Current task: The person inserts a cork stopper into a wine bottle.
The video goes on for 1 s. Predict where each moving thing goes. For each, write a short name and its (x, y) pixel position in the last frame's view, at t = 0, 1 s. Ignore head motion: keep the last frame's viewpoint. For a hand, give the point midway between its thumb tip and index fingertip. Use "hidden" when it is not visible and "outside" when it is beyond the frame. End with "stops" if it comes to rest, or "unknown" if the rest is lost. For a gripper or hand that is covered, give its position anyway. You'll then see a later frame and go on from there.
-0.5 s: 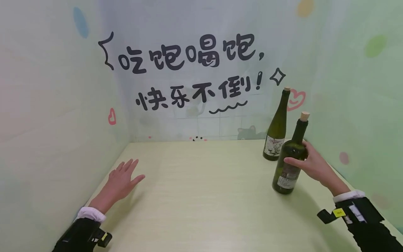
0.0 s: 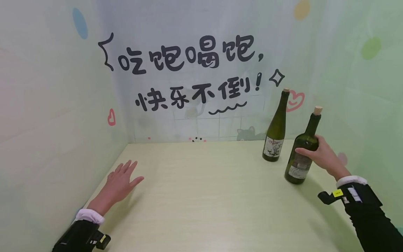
wide dark green wine bottle with cork: (303, 150) (312, 143)
right hand: (298, 141) (308, 135)

